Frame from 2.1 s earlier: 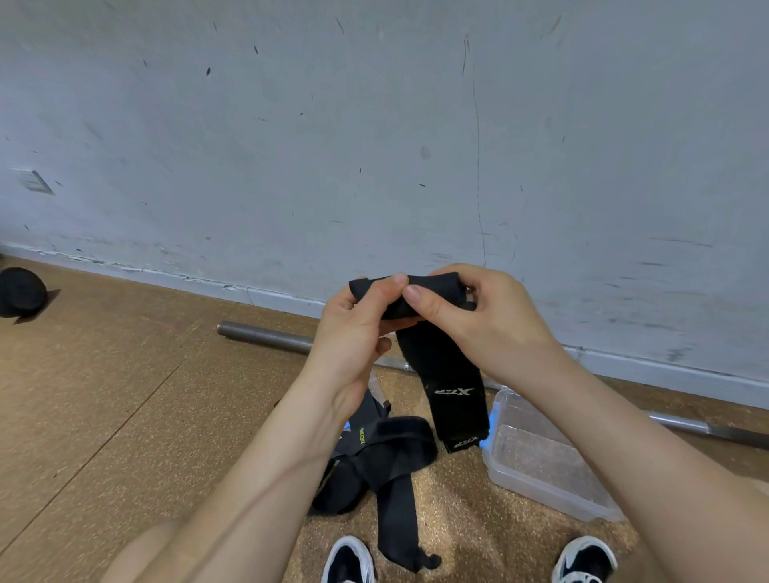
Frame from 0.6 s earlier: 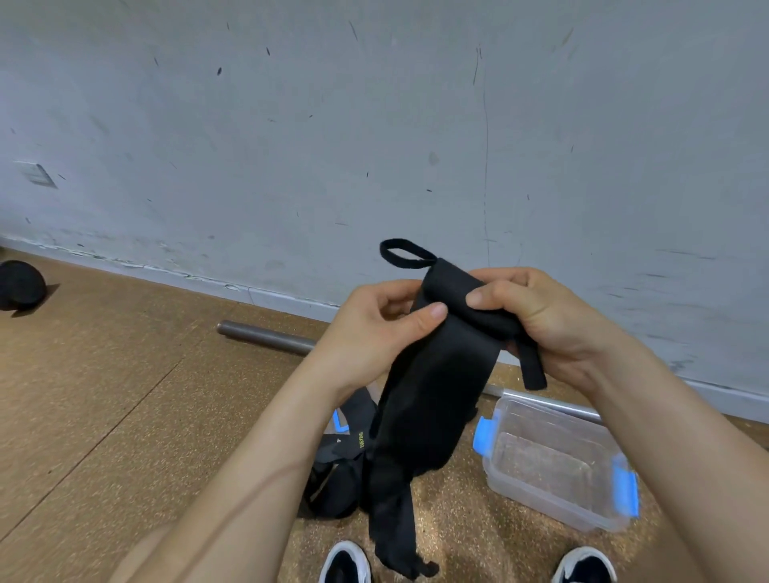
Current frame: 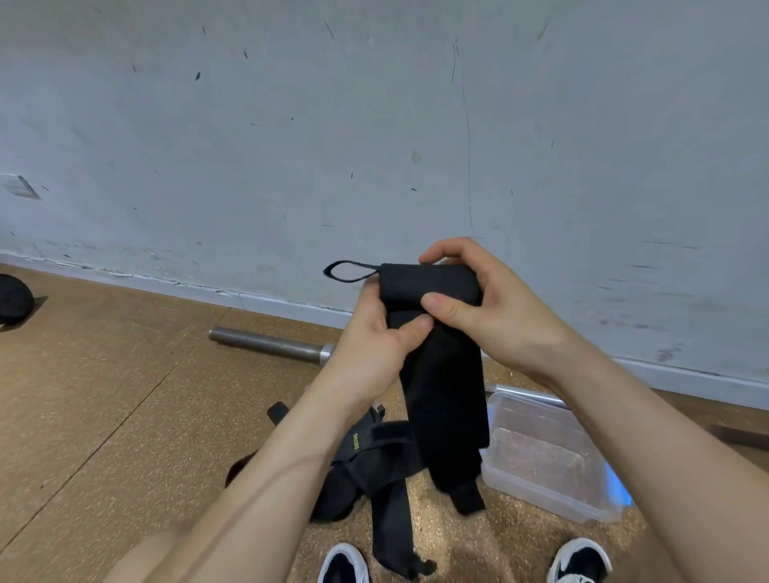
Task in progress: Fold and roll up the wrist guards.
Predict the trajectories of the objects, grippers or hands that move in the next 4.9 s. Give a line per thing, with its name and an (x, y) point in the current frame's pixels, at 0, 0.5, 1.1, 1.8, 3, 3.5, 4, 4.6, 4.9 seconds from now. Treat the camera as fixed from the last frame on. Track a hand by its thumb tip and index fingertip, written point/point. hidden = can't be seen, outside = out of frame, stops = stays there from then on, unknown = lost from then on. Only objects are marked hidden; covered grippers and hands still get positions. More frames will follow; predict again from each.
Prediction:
black XTEP wrist wraps: (433, 307) (426, 310) (432, 316) (441, 325) (421, 304) (417, 311) (418, 312) (417, 313) (411, 313)
left hand: (426, 315)/(419, 277) (415, 292)/(416, 274) (420, 293)/(423, 280) (431, 313)/(425, 280) (421, 294)/(414, 244) (419, 303)/(413, 265) (412, 301)/(410, 268) (409, 310)/(407, 263) (406, 297)/(398, 270)
right hand: (421, 303)/(420, 267) (414, 311)/(415, 274) (437, 317)/(421, 291) (439, 340)/(428, 292) (421, 277)/(402, 284) (416, 292)/(404, 301) (424, 297)/(415, 294) (423, 288)/(408, 289) (428, 307)/(408, 280)

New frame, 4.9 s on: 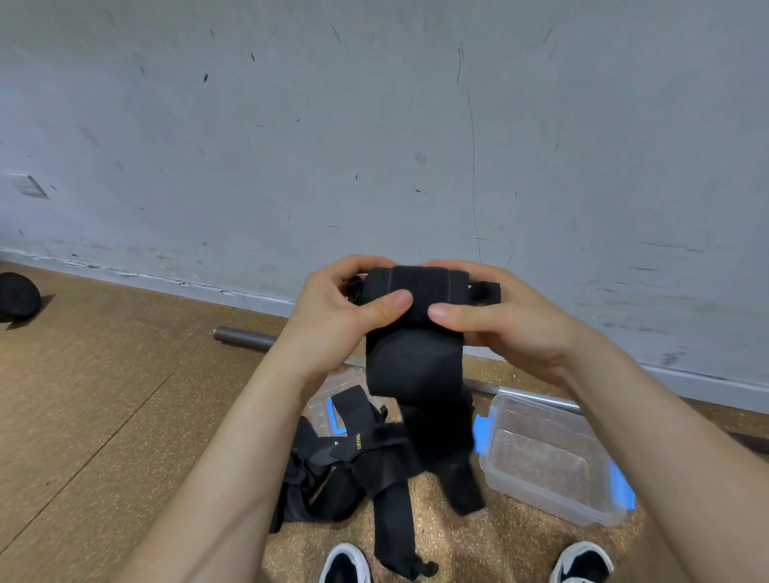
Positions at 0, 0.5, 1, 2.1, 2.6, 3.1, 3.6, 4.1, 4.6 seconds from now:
black XTEP wrist wraps: (416, 313) (429, 337) (455, 308) (464, 299) (459, 296) (426, 311) (445, 307) (435, 292) (421, 298)
left hand: (411, 297)/(403, 270) (431, 352)/(444, 280) (427, 387)/(440, 344) (449, 387)/(437, 390) (417, 383)/(426, 370) (428, 353)/(421, 309) (455, 333)/(460, 315) (456, 310)/(444, 285) (461, 305)/(446, 300)
right hand: (433, 307)/(412, 280) (433, 364)/(415, 335) (455, 330)/(443, 299) (465, 290)/(478, 246) (466, 291)/(473, 244) (426, 340)/(410, 289) (455, 316)/(431, 265) (435, 305)/(429, 249) (440, 319)/(416, 270)

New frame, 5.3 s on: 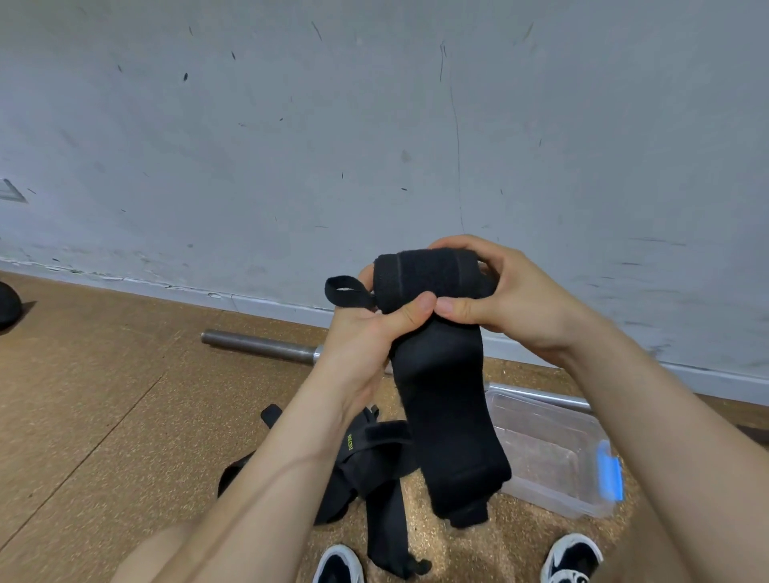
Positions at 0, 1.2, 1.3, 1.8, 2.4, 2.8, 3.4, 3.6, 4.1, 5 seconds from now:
black XTEP wrist wraps: (430, 295) (416, 305) (417, 303) (429, 308) (431, 278) (424, 282) (413, 286) (419, 286) (414, 281) (421, 278)
left hand: (431, 298)/(417, 270) (397, 275)/(404, 274) (396, 276)/(401, 269) (418, 306)/(410, 263) (423, 303)/(422, 304) (422, 310)/(419, 290) (404, 251)/(415, 275) (411, 264)/(420, 273) (427, 314)/(435, 292) (417, 298)/(418, 282)
right hand: (432, 309)/(424, 259) (420, 305)/(411, 268) (428, 289)/(411, 265) (419, 276)/(415, 275) (438, 263)/(431, 257) (418, 273)/(427, 240) (418, 276)/(412, 243) (434, 274)/(414, 254) (419, 293)/(418, 233) (426, 295)/(428, 245)

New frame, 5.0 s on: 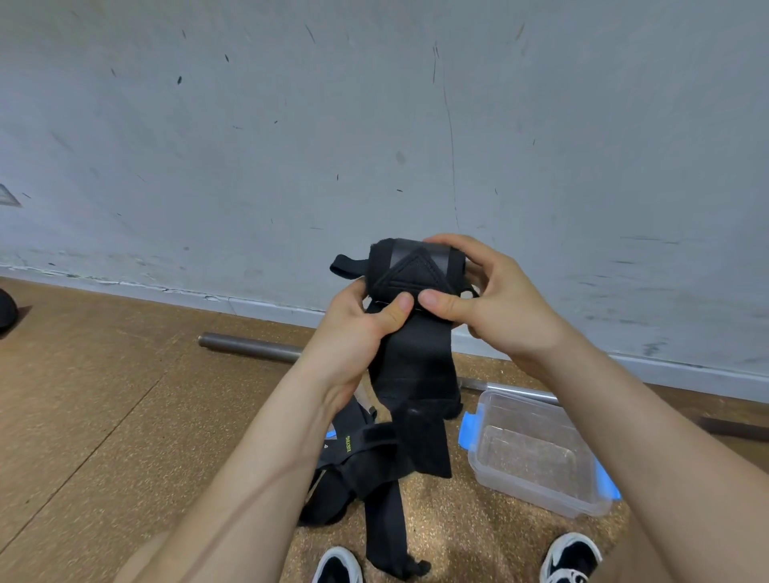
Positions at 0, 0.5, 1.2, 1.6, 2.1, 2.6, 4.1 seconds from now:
black XTEP wrist wraps: (415, 279) (405, 279) (418, 272) (406, 277) (429, 284) (431, 265) (428, 286)
left hand: (411, 299)/(412, 283) (412, 274)/(412, 279) (422, 308)/(422, 288) (414, 290)/(420, 288) (429, 314)/(418, 291) (417, 301)/(427, 291) (419, 304)/(425, 303)
right hand: (420, 296)/(421, 246) (409, 309)/(406, 238) (428, 291)/(431, 233) (420, 302)/(409, 248) (431, 292)/(425, 265) (429, 291)/(433, 231) (430, 293)/(417, 248)

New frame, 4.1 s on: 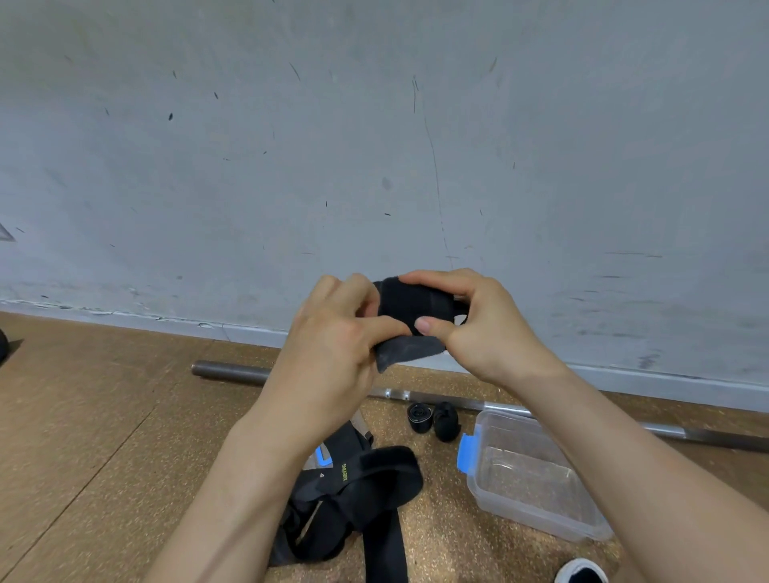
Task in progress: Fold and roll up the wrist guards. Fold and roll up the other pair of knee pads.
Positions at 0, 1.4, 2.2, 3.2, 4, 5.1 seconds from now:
black XTEP wrist wraps: (411, 313) (401, 319) (383, 334) (432, 468) (376, 431) (384, 428)
black strap with yellow XUEYING logo: (377, 475) (377, 475) (377, 475) (377, 475) (377, 475) (388, 460)
left hand: (401, 332)/(408, 330) (398, 308)/(393, 288) (364, 269)/(376, 286) (438, 402)/(431, 440) (383, 412)/(371, 416) (373, 528)/(377, 527)
right hand: (414, 319)/(398, 276) (396, 326)/(403, 285) (353, 370)/(349, 294) (436, 397)/(463, 417) (427, 468)/(420, 457) (415, 461)/(409, 462)

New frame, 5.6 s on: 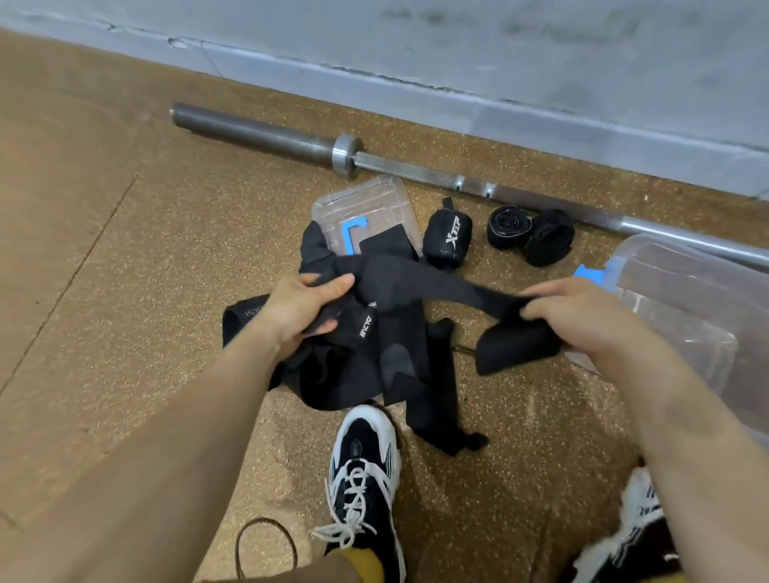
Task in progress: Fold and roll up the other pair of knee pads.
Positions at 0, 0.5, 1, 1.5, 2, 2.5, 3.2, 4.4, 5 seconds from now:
black strap with yellow XUEYING logo: (439, 288) (397, 348) (468, 339) (482, 353) hidden hidden hidden hidden hidden
left hand: (354, 283)/(350, 288) (389, 244)/(409, 268) (356, 352)/(361, 292) (413, 369)/(410, 331) (198, 234)/(258, 174) (33, 158)/(0, 216) (252, 275)/(141, 168) unknown
right hand: (520, 314)/(494, 307) (431, 297)/(442, 273) (484, 342)/(493, 333) (496, 328)/(482, 337) (447, 318)/(399, 175) (604, 523)/(586, 493) (466, 406)/(525, 476) unknown

